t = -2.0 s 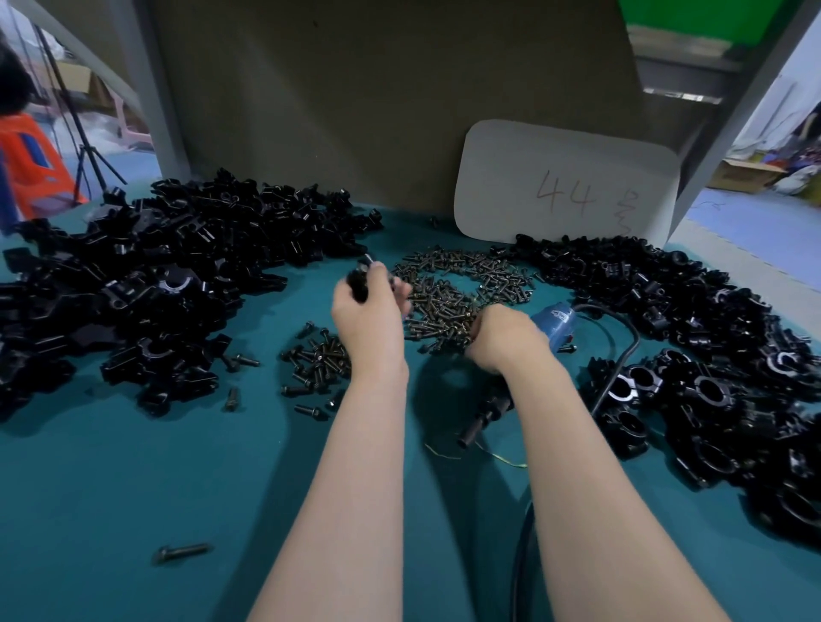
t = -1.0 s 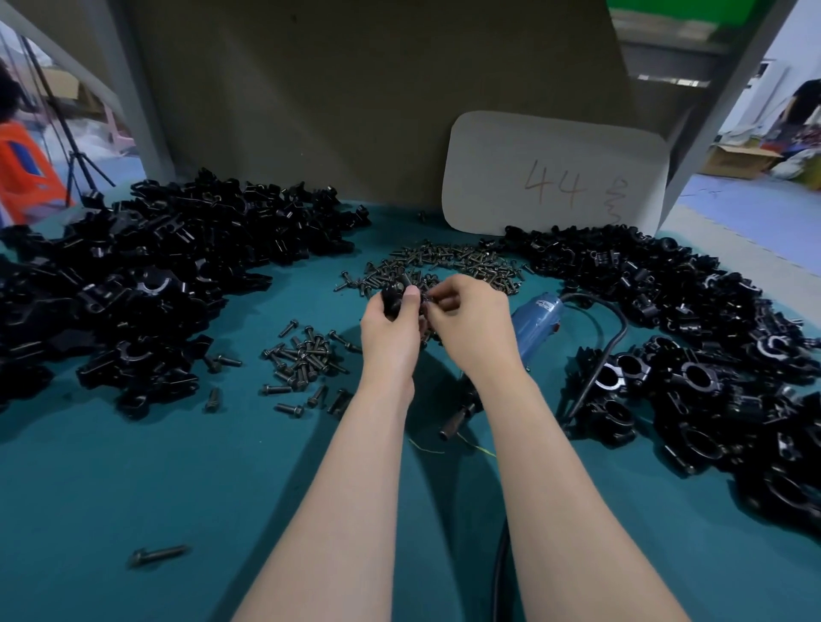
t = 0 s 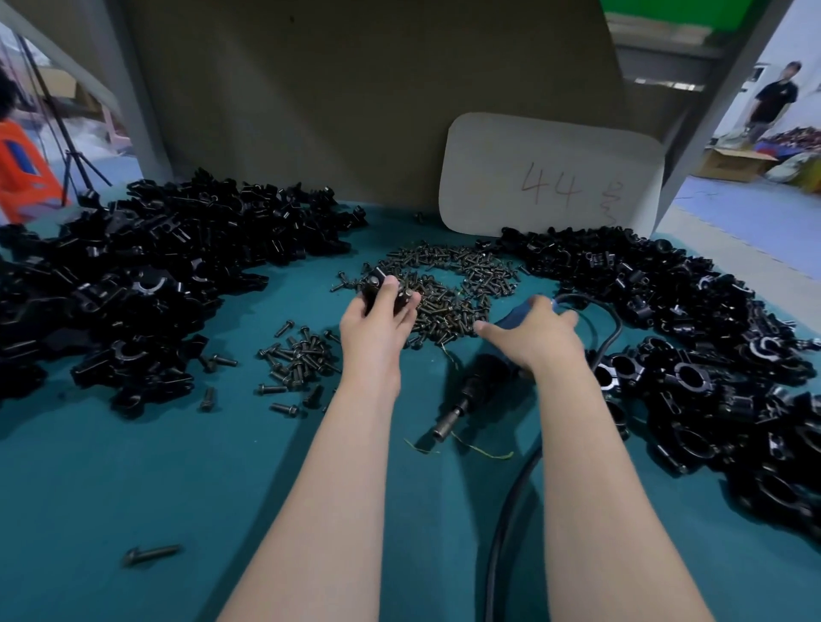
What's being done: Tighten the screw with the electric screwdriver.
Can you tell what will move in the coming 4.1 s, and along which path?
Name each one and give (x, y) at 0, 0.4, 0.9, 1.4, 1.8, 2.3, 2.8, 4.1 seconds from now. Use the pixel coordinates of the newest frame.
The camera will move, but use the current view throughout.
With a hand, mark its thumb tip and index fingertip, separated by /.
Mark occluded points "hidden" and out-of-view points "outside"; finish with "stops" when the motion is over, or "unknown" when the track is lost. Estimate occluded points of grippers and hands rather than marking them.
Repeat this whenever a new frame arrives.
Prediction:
blue electric screwdriver: (500, 349) (516, 326) (559, 296) (547, 297) (550, 296) (557, 284) (557, 252) (544, 241)
black ring clamp assembly: (378, 292) (367, 297) (368, 306) (365, 307) (368, 308) (371, 309) (366, 313) (362, 312)
dark metal screw: (416, 306) (408, 314) (397, 324) (396, 329) (396, 320) (400, 324) hidden hidden
left hand: (397, 281)/(399, 286) (383, 289)/(357, 302) (387, 297)/(388, 299) (383, 300)/(382, 306) (386, 300)/(388, 306) (391, 295)/(375, 302) (384, 294)/(371, 303) (374, 296)/(377, 308)
right hand: (476, 323)/(535, 304) (503, 308)/(532, 307) (589, 247)/(566, 268) (610, 251)/(566, 264) (613, 250)/(566, 263) (580, 245)/(571, 259) (555, 228)/(572, 227) (530, 217)/(566, 222)

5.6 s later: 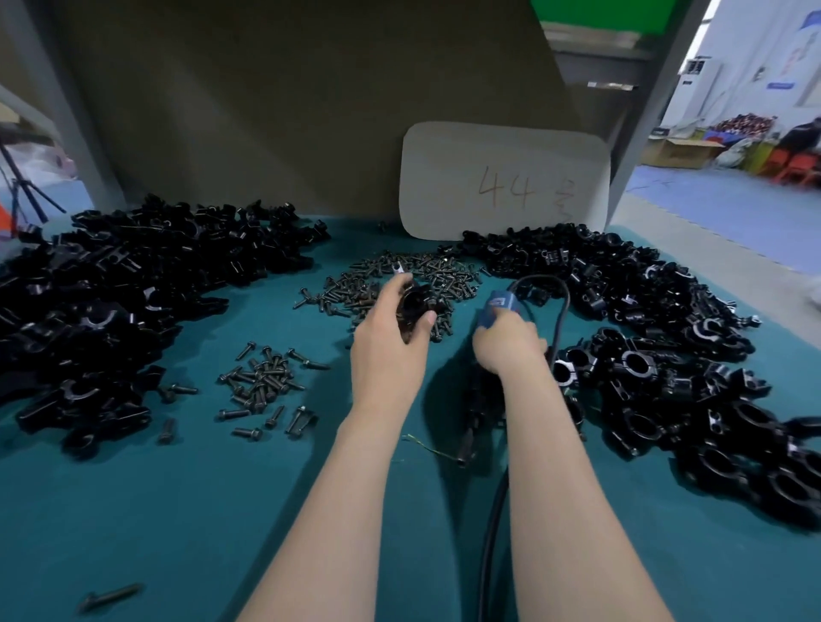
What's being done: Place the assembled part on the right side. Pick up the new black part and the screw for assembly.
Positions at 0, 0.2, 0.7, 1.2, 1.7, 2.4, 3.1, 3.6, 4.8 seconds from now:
blue electric screwdriver: (489, 359) (499, 342) stops
black ring clamp assembly: (414, 303) (504, 303) (636, 338) hidden hidden (602, 479) stops
black clamp body: hidden hidden hidden hidden hidden (342, 265) (522, 262) (515, 275) (384, 310)
black clamp cap half: hidden hidden hidden hidden hidden hidden hidden (595, 266) (417, 310)
left hand: (429, 311)/(414, 274) (493, 298)/(499, 287) (614, 360)/(620, 315) (466, 285)/(469, 273) (167, 291)/(170, 279) (344, 272)/(356, 240) (542, 260)/(536, 258) (509, 255)/(509, 263) (395, 314)/(383, 295)
right hand: (487, 330)/(497, 313) (526, 276)/(514, 297) (653, 335)/(651, 312) (511, 275)/(504, 263) (212, 322)/(201, 313) (348, 242)/(363, 239) (561, 301)/(572, 303) (581, 263)/(600, 260) (418, 302)/(404, 288)

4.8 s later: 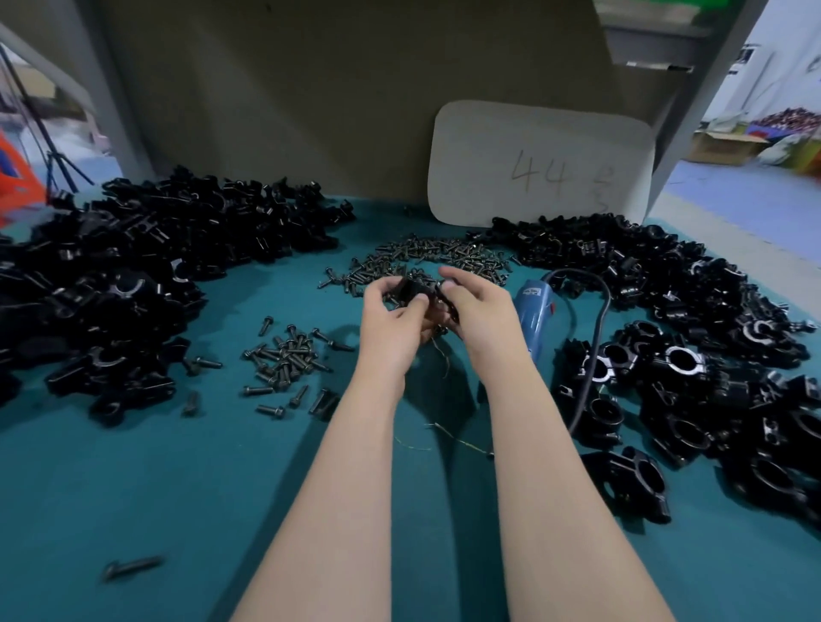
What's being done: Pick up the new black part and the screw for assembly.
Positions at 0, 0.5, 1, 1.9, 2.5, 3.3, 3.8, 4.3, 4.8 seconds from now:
black clamp body: (410, 292) (419, 287) (405, 290) (415, 291) (420, 290) (366, 284) (388, 302) (381, 293) (401, 295)
black clamp cap half: (445, 295) (460, 277) (448, 267) (423, 272) (428, 277) (373, 274) (392, 299) (386, 285) (407, 288)
dark metal screw: hidden hidden hidden hidden hidden hidden (430, 315) (424, 325) (445, 279)
left hand: (422, 297)/(411, 277) (430, 296)/(428, 280) (411, 287)/(426, 276) (427, 294)/(434, 284) (431, 305)/(426, 269) (392, 279)/(391, 281) (391, 281)/(392, 282) (402, 288)/(401, 287) (416, 288)/(404, 288)
right hand: (446, 286)/(432, 271) (464, 284)/(451, 253) (452, 272)/(438, 241) (417, 278)/(426, 259) (414, 286)/(437, 273) (452, 283)/(446, 280) (437, 319)/(431, 313) (419, 331)/(428, 319) (449, 278)/(432, 265)

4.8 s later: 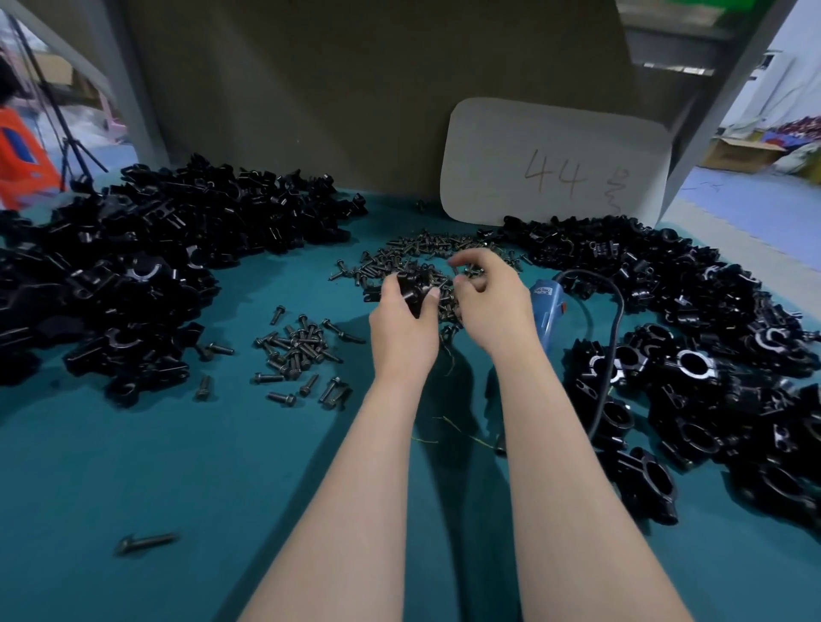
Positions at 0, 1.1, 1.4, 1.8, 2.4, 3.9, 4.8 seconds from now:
black clamp body: (413, 289) (419, 296) (417, 295) (385, 286) (406, 293) (401, 281) (399, 285)
black clamp cap half: (419, 282) (423, 289) (421, 290) (389, 278) (412, 289) (407, 274) (404, 280)
dark metal screw: (458, 274) (437, 278) (431, 282) hidden hidden hidden hidden
dark metal screw: hidden hidden hidden hidden (454, 317) (435, 283) (431, 293)
left hand: (429, 283)/(416, 281) (440, 285)/(428, 294) (418, 291)/(417, 299) (407, 278)/(404, 280) (413, 276)/(418, 279) (425, 272)/(423, 272) (417, 269)/(413, 275)
right hand: (462, 274)/(446, 259) (437, 270)/(437, 271) (436, 261)/(438, 282) (461, 298)/(457, 294) (460, 320)/(454, 315) (433, 278)/(435, 282) (430, 284)/(426, 303)

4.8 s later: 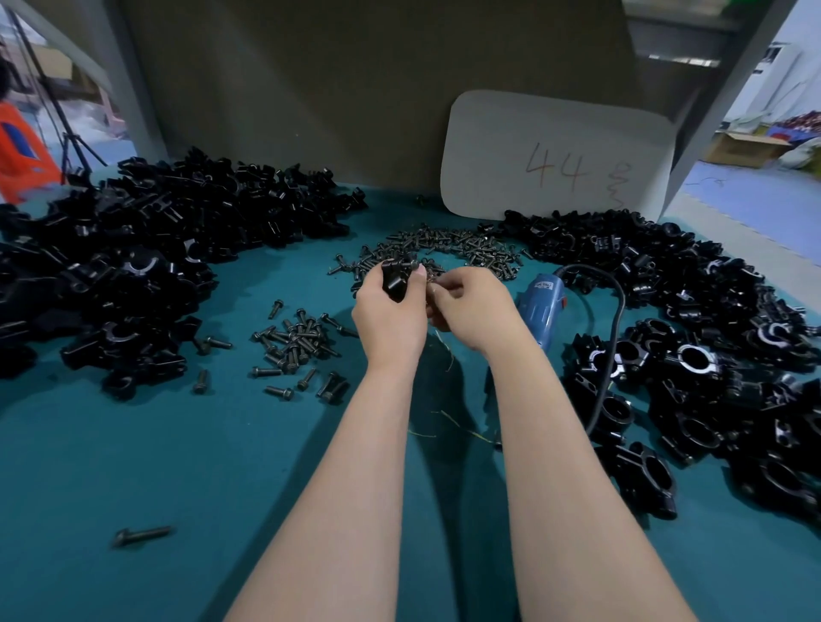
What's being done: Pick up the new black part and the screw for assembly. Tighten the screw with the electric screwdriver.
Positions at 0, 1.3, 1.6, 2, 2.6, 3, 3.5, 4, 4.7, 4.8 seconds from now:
blue electric screwdriver: (539, 323) (539, 323) (539, 323) (535, 331) (576, 288) (575, 287) (570, 283) (567, 280) stops
black clamp body: (398, 280) (415, 285) (408, 286) (412, 277) (389, 293) stops
black clamp cap half: (403, 274) (419, 280) (414, 279) (416, 271) (397, 291) stops
left hand: (416, 263)/(411, 270) (416, 283)/(406, 287) (426, 272)/(421, 279) (428, 274)/(428, 273) (402, 285)/(380, 283) (412, 290)/(398, 298) (411, 286)/(391, 290) (407, 289)/(391, 300) stops
right hand: (429, 279)/(424, 297) (433, 260)/(435, 265) (476, 262)/(511, 264) (519, 301)/(546, 294) (616, 242)/(609, 270) (619, 249)/(616, 276) (609, 251)/(600, 274) (601, 252)/(597, 273) (592, 249)/(585, 271) (591, 250)/(583, 270)

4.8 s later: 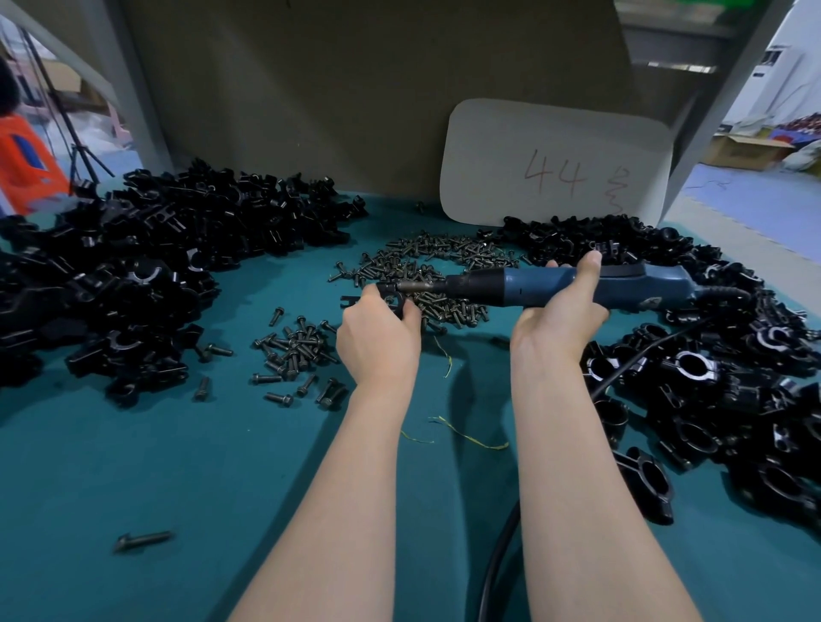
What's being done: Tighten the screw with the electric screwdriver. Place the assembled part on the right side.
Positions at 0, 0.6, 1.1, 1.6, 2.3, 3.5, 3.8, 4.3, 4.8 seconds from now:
blue electric screwdriver: (552, 286) (551, 272) (546, 277) (558, 275) (552, 252) (545, 236) (535, 228) (529, 255) (505, 337)
black clamp body: (389, 300) (383, 305) (383, 309) (369, 285) (368, 294) (360, 296) (357, 294) (381, 295) (422, 290)
black clamp cap half: (395, 299) (390, 304) (390, 309) (374, 279) (373, 289) (363, 291) (361, 288) (385, 292) (428, 285)
dark metal screw: hidden hidden hidden (397, 290) (398, 300) (389, 304) (388, 304) hidden hidden
left hand: (402, 294)/(385, 304) (400, 303)/(387, 318) (404, 309)/(386, 316) (384, 274)/(375, 280) (380, 276)/(375, 282) (370, 277)/(372, 289) (369, 281)/(373, 292) (396, 284)/(372, 265) (417, 273)/(422, 281)
right hand: (586, 256)/(579, 276) (581, 236)/(576, 243) (580, 236)/(581, 242) (595, 234)/(589, 245) (570, 218)/(589, 225) (541, 206)/(579, 214) (526, 197)/(570, 197) (531, 210)/(539, 217) (487, 307)/(533, 274)

